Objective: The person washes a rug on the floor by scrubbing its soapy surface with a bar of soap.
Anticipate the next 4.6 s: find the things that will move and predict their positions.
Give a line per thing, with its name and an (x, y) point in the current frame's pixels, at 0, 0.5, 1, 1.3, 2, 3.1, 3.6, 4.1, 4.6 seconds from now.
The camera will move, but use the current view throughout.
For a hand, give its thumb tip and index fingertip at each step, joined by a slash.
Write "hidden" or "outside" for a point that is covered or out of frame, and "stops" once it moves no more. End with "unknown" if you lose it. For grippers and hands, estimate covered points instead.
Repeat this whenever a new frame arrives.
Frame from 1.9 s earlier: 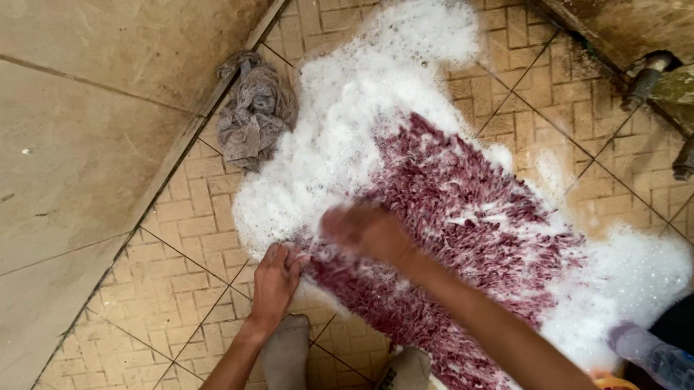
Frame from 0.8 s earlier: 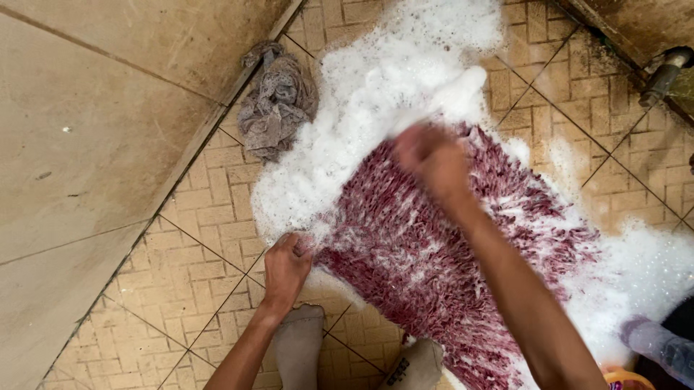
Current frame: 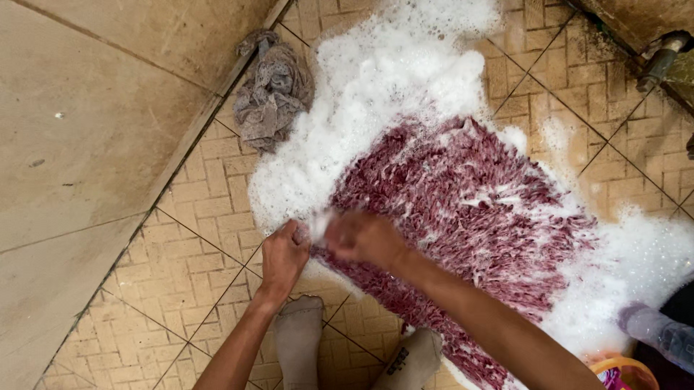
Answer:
pink bar of soap: (339, 233) (440, 138) (396, 181) (470, 140) (453, 166) (444, 179) (450, 156) (359, 256) (470, 157)
left hand: (299, 241)/(302, 233) (319, 244)/(328, 239) (343, 243)/(331, 229) (335, 247)/(330, 228) (329, 248)/(329, 230) (329, 246)/(329, 231) (330, 245)/(327, 230) (322, 239)/(329, 228) (330, 241)/(331, 222)
right hand: (339, 224)/(331, 219) (433, 134)/(450, 140) (392, 194)/(393, 186) (459, 139)/(477, 134) (435, 165)/(430, 176) (450, 170)/(444, 161) (451, 154)/(466, 145) (349, 263)/(352, 239) (461, 170)/(468, 162)

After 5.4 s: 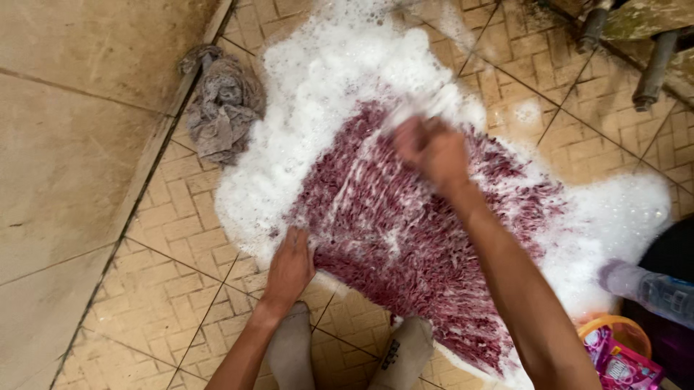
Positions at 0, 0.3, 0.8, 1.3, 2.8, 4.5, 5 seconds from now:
pink bar of soap: (409, 138) (341, 237) (403, 167) (436, 156) (443, 181) (445, 144) (347, 207)
left hand: (312, 244)/(308, 228) (304, 247)/(309, 238) (311, 245)/(310, 231) (305, 246)/(304, 231) (313, 261)/(308, 247) (286, 258)/(299, 244) (293, 252)/(299, 241)
right hand: (424, 126)/(416, 133) (338, 245)/(336, 225) (398, 166)/(406, 163) (430, 149)/(422, 141) (426, 187)/(439, 177) (437, 135)/(452, 137) (343, 212)/(345, 201)

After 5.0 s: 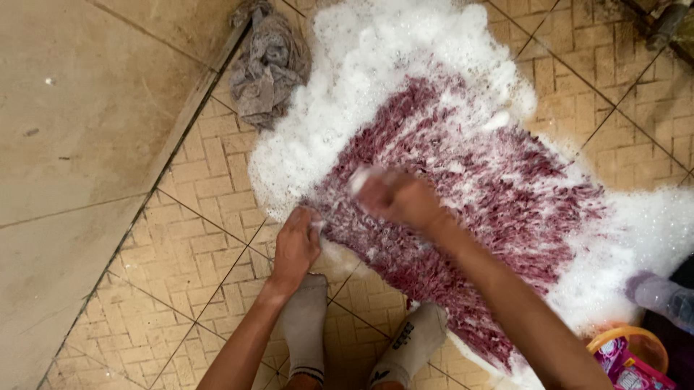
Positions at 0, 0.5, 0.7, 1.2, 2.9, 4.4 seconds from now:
pink bar of soap: (372, 190) (371, 179) (348, 208) (400, 133) (439, 149) (508, 135)
left hand: (310, 228)/(318, 219) (309, 226)/(319, 217) (309, 220)/(312, 213) (312, 222)/(307, 207) (318, 232)/(342, 218) (355, 246)/(339, 206)
right hand: (367, 195)/(370, 184) (373, 163)/(375, 153) (336, 219)/(343, 197) (421, 124)/(403, 106) (452, 145)/(444, 136) (504, 138)/(518, 128)

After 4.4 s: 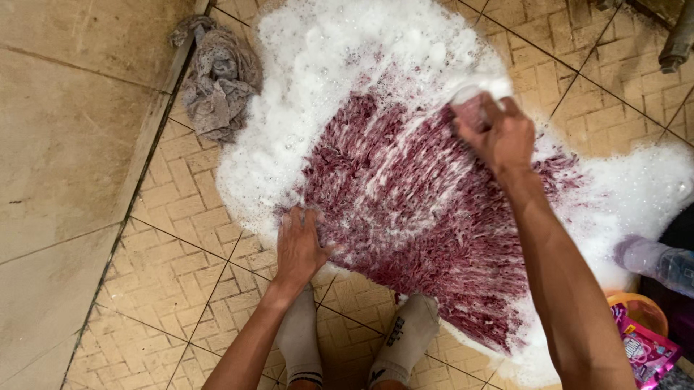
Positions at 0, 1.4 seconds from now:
pink bar of soap: (471, 112) (423, 235)
left hand: (338, 246)/(316, 209) (358, 259)/(343, 223)
right hand: (467, 115)/(481, 102) (416, 241)/(424, 234)

